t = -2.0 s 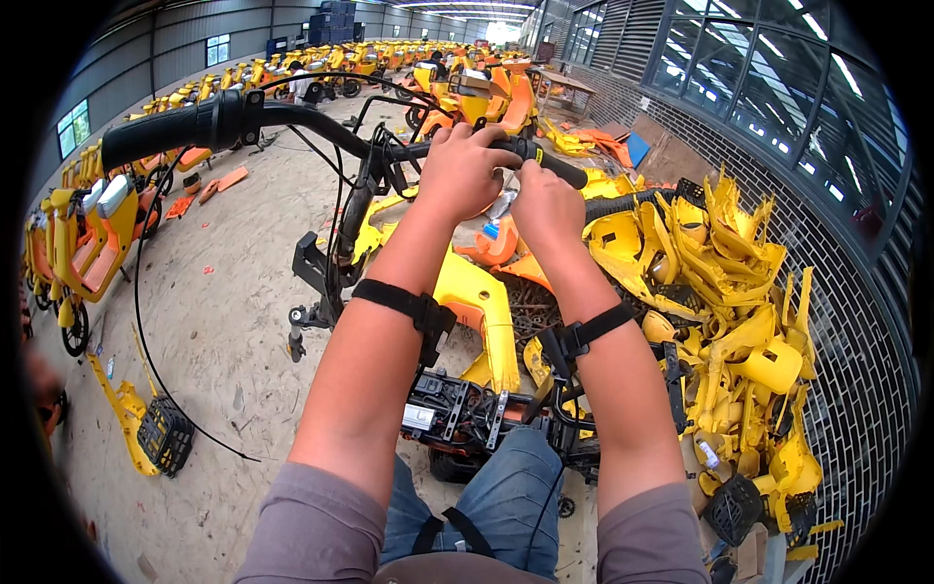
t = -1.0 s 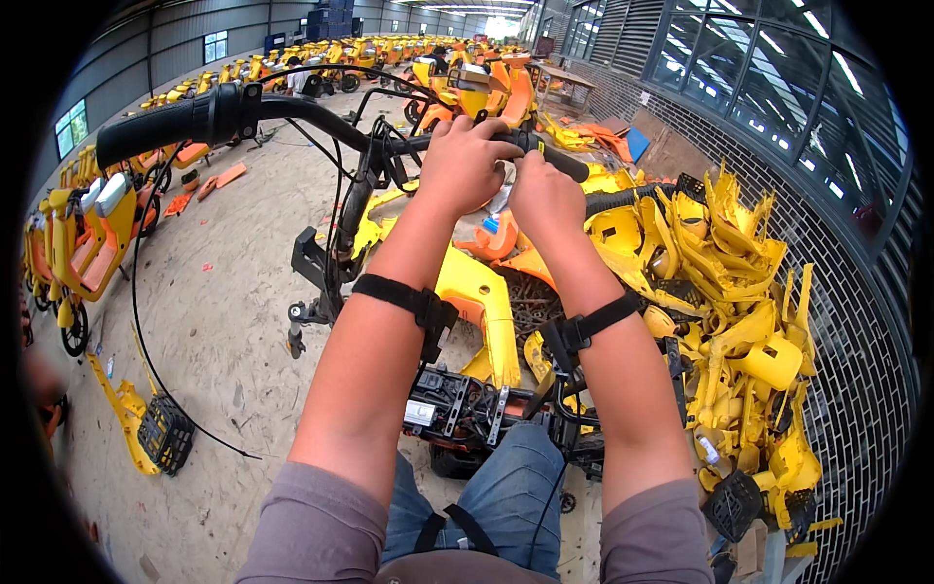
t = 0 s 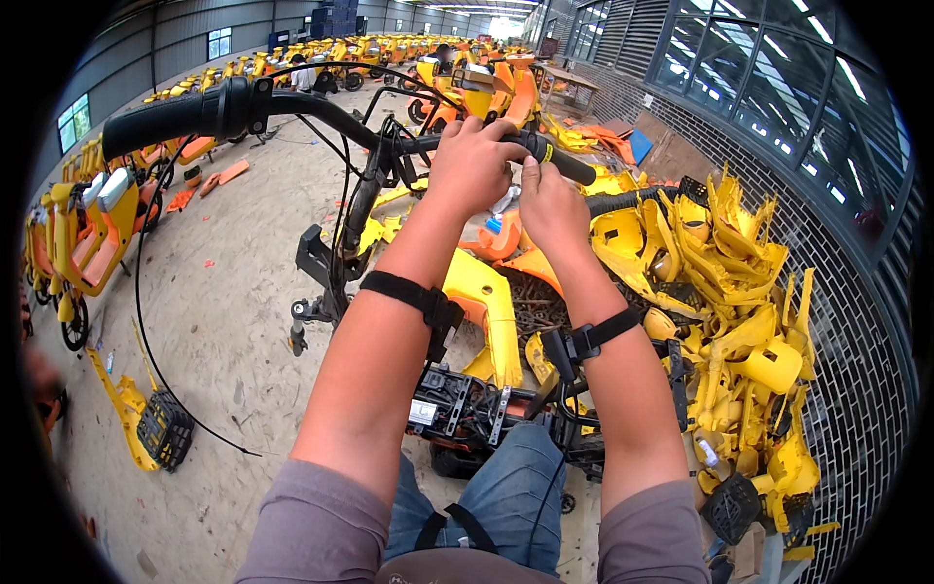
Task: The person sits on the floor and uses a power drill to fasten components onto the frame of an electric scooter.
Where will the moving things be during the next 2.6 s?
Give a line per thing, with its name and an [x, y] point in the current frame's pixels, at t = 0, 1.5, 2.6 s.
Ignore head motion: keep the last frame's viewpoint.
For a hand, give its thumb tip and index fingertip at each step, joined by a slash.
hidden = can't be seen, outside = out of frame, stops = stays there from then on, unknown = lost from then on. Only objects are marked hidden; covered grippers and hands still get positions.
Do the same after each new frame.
left hand: [504, 165]/[517, 158] [499, 162]/[513, 138] [499, 167]/[525, 153]

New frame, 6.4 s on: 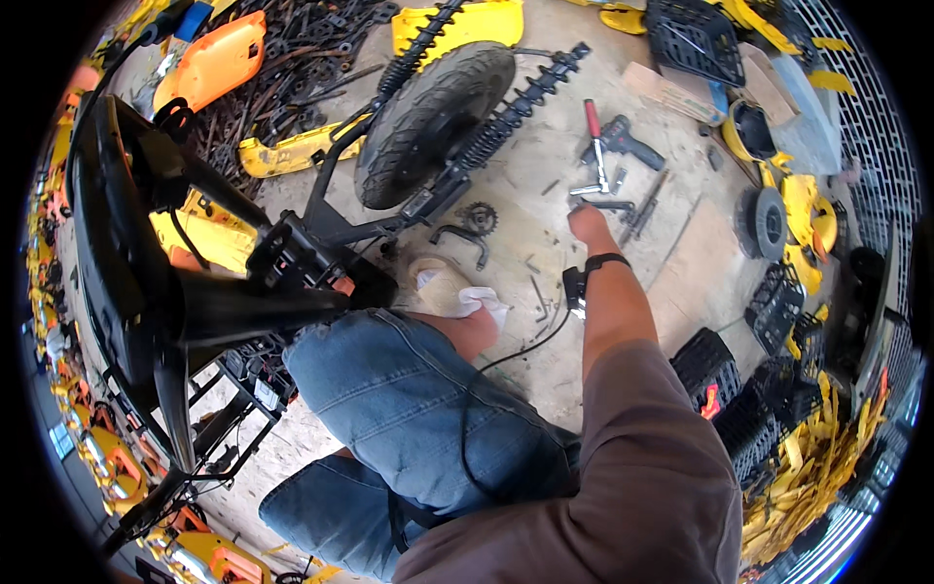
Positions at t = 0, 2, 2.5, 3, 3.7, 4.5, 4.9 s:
black and red cordless drill: [625, 143] [625, 143] [564, 227] [548, 283] [471, 402] outside outside
red-handled ratchet wrench: [597, 143] [618, 144] [579, 151] stops
right hand: [573, 214]/[575, 217] [602, 165]/[597, 172] [598, 250]/[602, 251] [588, 301]/[597, 295] [529, 397]/[548, 362] unknown

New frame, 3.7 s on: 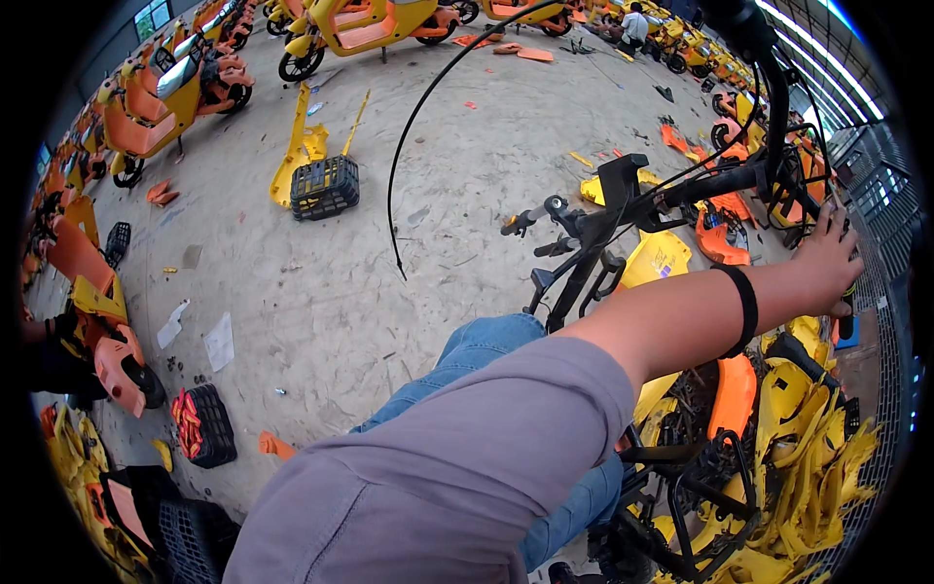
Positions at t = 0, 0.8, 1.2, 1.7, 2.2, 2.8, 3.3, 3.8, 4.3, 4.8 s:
black and red cordless drill: [525, 559] [620, 511] [599, 397] [576, 394] [597, 408] [582, 417] [573, 433] [577, 403] [536, 420] [534, 454]
left hand: [842, 316]/[852, 267] [635, 359]/[642, 353] [570, 360]/[597, 369] [538, 355]/[545, 363] [545, 354]/[549, 365] [541, 355]/[540, 356] [577, 398]/[570, 402] [572, 425]/[567, 398] [546, 398]/[549, 382] [517, 440]/[521, 430]
right hand: outside [688, 553]/[690, 556] [665, 401]/[649, 422] [608, 385]/[589, 377] [624, 380]/[604, 381] [616, 381]/[601, 378] [612, 398]/[590, 402] [596, 384]/[587, 388] [551, 374]/[554, 369] [531, 447]/[534, 438]

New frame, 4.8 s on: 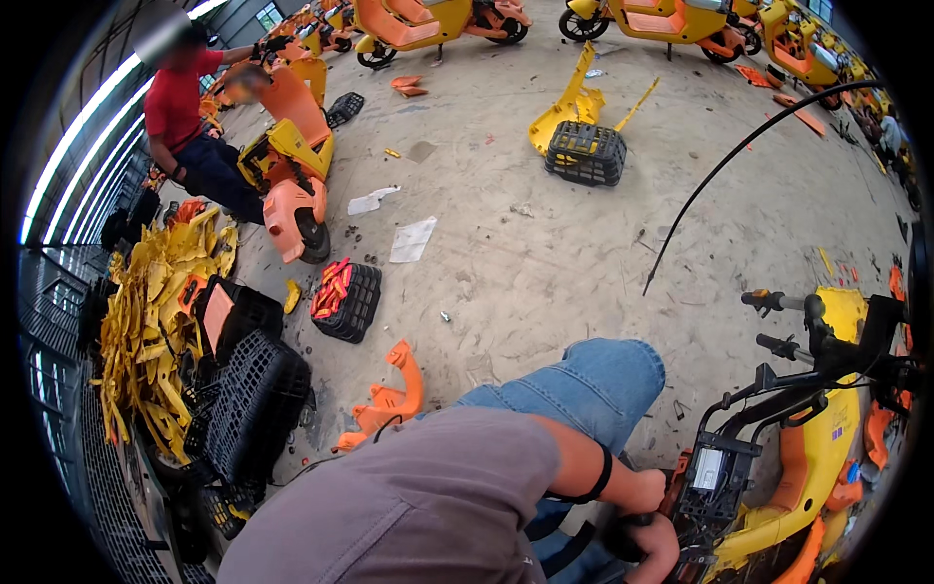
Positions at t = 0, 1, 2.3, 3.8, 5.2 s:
black and red cordless drill: [625, 536] [624, 532] [619, 532] [614, 535] [617, 495]
left hand: [621, 510]/[632, 503] [647, 527]/[655, 514] [638, 544]/[646, 535] [630, 548]/[638, 543] [645, 506]/[638, 487]
right hand: [628, 528]/[637, 520] [682, 520]/[683, 524] [648, 522]/[655, 526] [631, 521]/[645, 528] [649, 522]/[669, 501]

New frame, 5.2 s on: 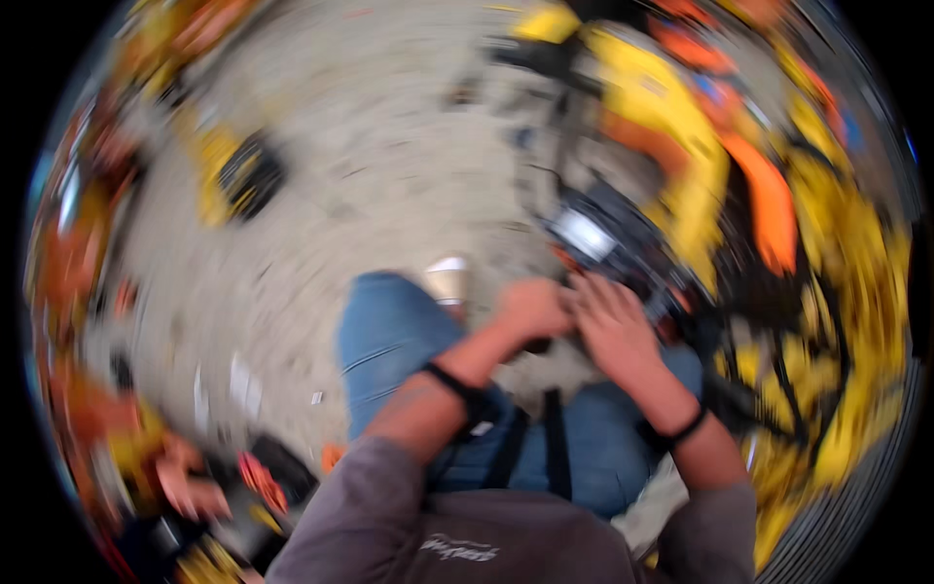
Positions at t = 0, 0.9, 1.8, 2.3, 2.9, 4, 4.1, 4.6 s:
black and red cordless drill: [543, 340] [527, 309] [570, 318] [598, 313] [609, 333] [607, 321] [605, 321] [591, 306]
small metal drill bit: hidden hidden hidden hidden hidden [634, 290] [632, 289] [620, 270]
left hand: [575, 316]/[553, 312] [546, 273]/[535, 259] [585, 296]/[575, 278] [620, 301]/[618, 284] [628, 328]/[623, 304] [617, 320]/[611, 296] [617, 319]/[610, 296] [601, 298]/[590, 273]
right hand: [589, 325]/[579, 296] [570, 302]/[562, 273] [588, 288]/[602, 272] [619, 275]/[634, 263] [635, 310]/[653, 295] [627, 302]/[639, 274] [623, 299]/[639, 272] [613, 279]/[628, 257]

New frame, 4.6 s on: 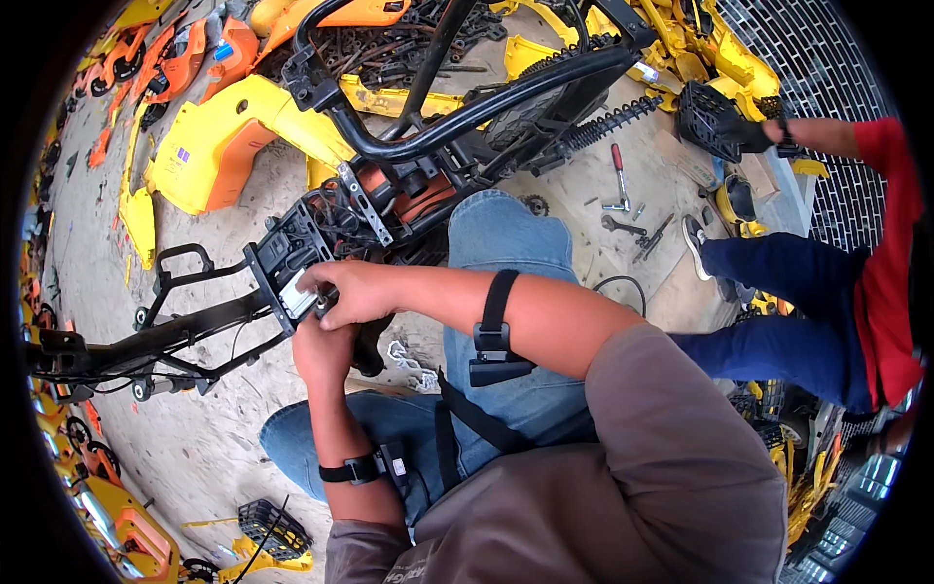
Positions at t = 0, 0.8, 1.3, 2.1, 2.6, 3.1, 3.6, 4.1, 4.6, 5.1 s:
black and red cordless drill: [359, 336] [359, 339] [359, 341] [342, 334] [360, 342] [359, 343] [324, 339] [348, 329] [345, 337] [330, 382]
left hand: [354, 315]/[332, 317] [360, 314]/[338, 310] [357, 318]/[334, 322] [354, 320]/[336, 334] [377, 326]/[354, 345] [357, 324]/[340, 344] [317, 325]/[315, 339] [346, 312]/[335, 322] [321, 314]/[325, 322] [264, 349]/[284, 345]
right hand: [321, 330]/[307, 290] [322, 325]/[312, 287] [327, 332]/[312, 300] [340, 318]/[331, 287] [340, 323]/[341, 311] [373, 292]/[372, 300] [569, 195]/[561, 199] [645, 245]/[640, 242] [595, 215]/[592, 215] [347, 348]/[302, 345]

